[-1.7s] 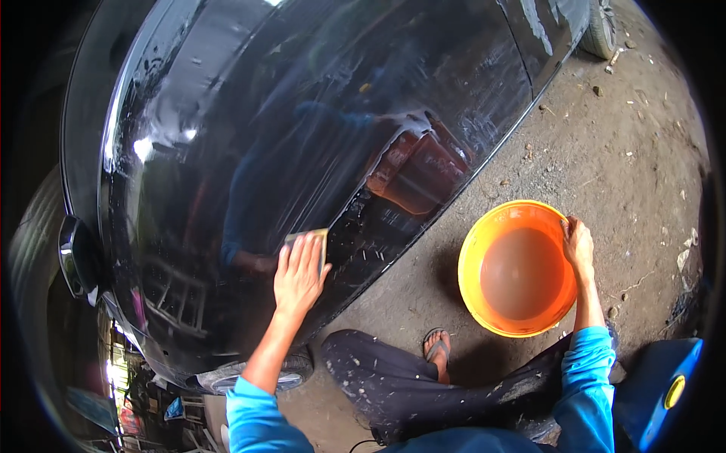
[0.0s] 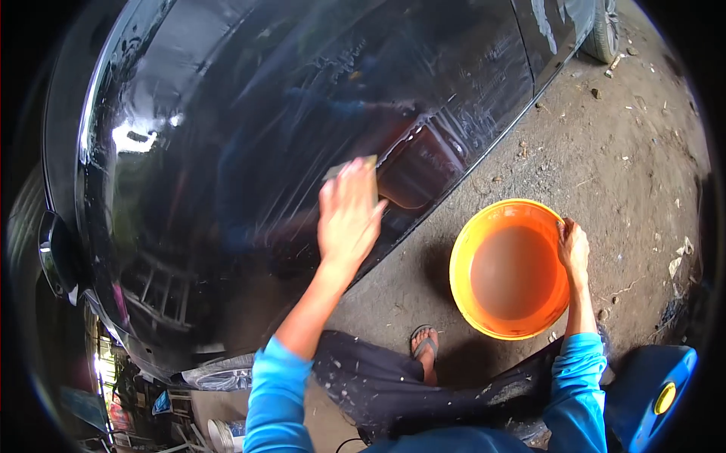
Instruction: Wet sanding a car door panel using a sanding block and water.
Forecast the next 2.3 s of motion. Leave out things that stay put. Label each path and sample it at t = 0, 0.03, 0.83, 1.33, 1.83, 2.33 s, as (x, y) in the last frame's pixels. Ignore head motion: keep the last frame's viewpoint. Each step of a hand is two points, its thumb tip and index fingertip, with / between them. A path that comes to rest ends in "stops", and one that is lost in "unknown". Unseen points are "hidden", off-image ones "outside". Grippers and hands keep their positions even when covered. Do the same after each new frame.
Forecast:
yellow sanding block with gray sandpaper: (352, 178) (367, 152) (305, 219) (332, 215) (342, 215) (355, 208)
left hand: (385, 205)/(363, 167) (395, 191)/(374, 152) (346, 232)/(320, 195) (355, 233)/(346, 196) (364, 236)/(356, 200) (374, 233)/(367, 198)

